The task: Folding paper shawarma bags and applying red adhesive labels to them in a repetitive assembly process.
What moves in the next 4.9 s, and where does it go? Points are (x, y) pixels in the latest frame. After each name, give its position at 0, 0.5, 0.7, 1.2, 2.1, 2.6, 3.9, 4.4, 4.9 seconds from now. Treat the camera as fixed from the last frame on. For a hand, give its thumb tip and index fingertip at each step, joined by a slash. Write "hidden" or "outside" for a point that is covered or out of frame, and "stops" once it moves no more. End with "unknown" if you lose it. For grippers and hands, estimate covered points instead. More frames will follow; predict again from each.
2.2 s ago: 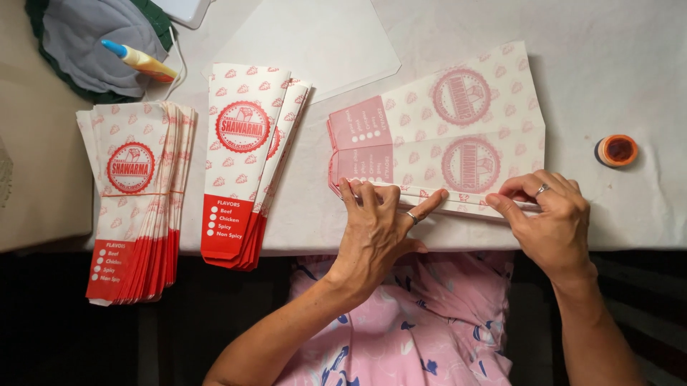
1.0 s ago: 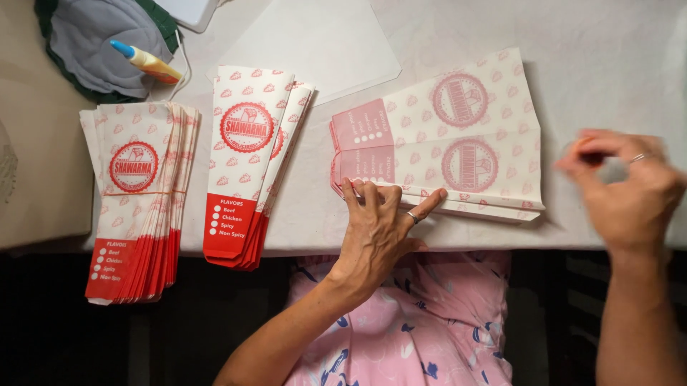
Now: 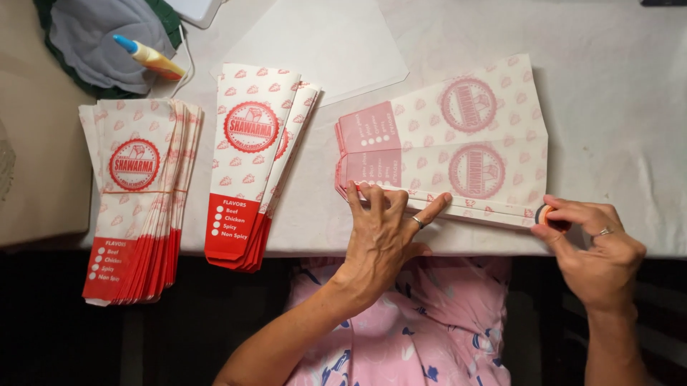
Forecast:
small round orange cap: (546, 216) (444, 209) (411, 196) (382, 192) (322, 177) (349, 179) (312, 179) stops
left hand: (427, 249)/(449, 195) (431, 250)/(403, 189) (430, 250)/(397, 188) (431, 251)/(400, 181) (331, 177)/(321, 171) (363, 184)/(352, 173) (389, 198)/(392, 196) (389, 189)/(380, 207) (418, 229)/(405, 210)
right hand: (533, 221)/(550, 213) (431, 211)/(437, 201) (403, 204)/(407, 189) (385, 190)/(391, 146) (436, 211)/(441, 201) (436, 213)/(441, 202) (442, 194)/(447, 208) (434, 201)/(445, 203) (433, 194)/(444, 202)

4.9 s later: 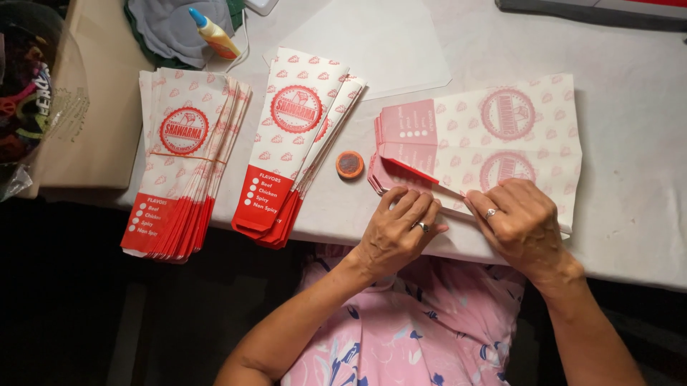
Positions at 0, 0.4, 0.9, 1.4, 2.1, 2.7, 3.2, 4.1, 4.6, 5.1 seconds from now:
red and white shawarma bag sheet: (483, 148) (482, 139) (481, 141) (480, 139) (482, 161) (486, 151) (483, 143) (493, 130) (527, 114) (588, 102)
left hand: (449, 222)/(438, 203) (460, 228)/(447, 183) (458, 222)/(447, 184) (457, 221)/(446, 184) (443, 208)/(442, 189) (428, 197)/(433, 193) (448, 205)/(440, 177) (447, 205)/(442, 178) (447, 199)/(439, 174) (492, 106)/(480, 105)
right hand: (465, 191)/(476, 200) (460, 189)/(476, 192) (481, 82)/(477, 82) (500, 93)/(502, 92) (458, 189)/(465, 191) (484, 161)/(491, 165) (486, 95)/(490, 88) (512, 77)/(520, 73) (575, 52)/(578, 47) (675, 34)/outside

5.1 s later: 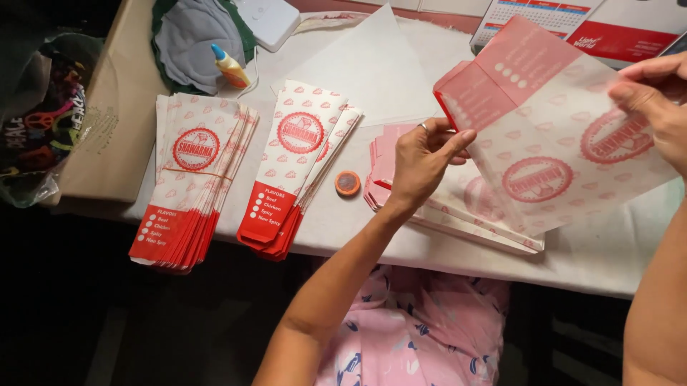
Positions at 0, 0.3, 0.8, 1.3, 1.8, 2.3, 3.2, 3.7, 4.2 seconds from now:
red and white shawarma bag sheet: (550, 133) (548, 138) (545, 133) (542, 140) (526, 161) (522, 166) (475, 163) (479, 166) (630, 189)
red and white shawarma bag sheet: (462, 184) (462, 184) (462, 184) (462, 184) (462, 184) (462, 184) (462, 184) (462, 184) (493, 164)
left hand: (471, 133)/(461, 133) (471, 138)/(467, 138) (462, 131)/(464, 140) (447, 132)/(446, 144) (435, 144)/(428, 165) (432, 149)/(427, 168) (396, 148)/(397, 159) (406, 155)/(399, 152) (415, 200)/(419, 189)
right hand: (613, 81)/(622, 74) (601, 101)/(621, 81) (602, 87)/(617, 71) (594, 75)/(613, 57) (559, 104)/(576, 85) (548, 110)/(567, 89) (557, 172)/(572, 149) (563, 168)/(577, 146) (639, 175)/(660, 156)

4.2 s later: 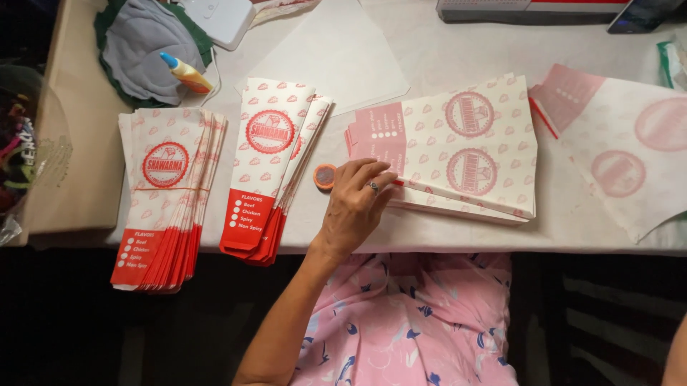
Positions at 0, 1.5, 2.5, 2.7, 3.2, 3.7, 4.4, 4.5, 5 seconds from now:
red and white shawarma bag sheet: (620, 143) (599, 141) stops
red and white shawarma bag sheet: (449, 147) (456, 140) (405, 134) (404, 133) (398, 143) (420, 155) (438, 156) stops
left hand: (394, 187)/(397, 175) (395, 182)/(399, 180) (425, 212)/(416, 188) (429, 208)/(414, 188) (429, 209)/(416, 187) (399, 185)/(400, 183) (386, 176)/(388, 180) (386, 175)/(392, 177) (385, 171)/(396, 179)
right hand: (629, 126)/(649, 103) (507, 195)/(514, 200) (443, 106)/(441, 103) (431, 89)/(434, 98) (441, 165)/(444, 156) (425, 188)/(431, 186) (494, 200)/(490, 202) (493, 199)/(489, 201) (495, 192)/(498, 210)

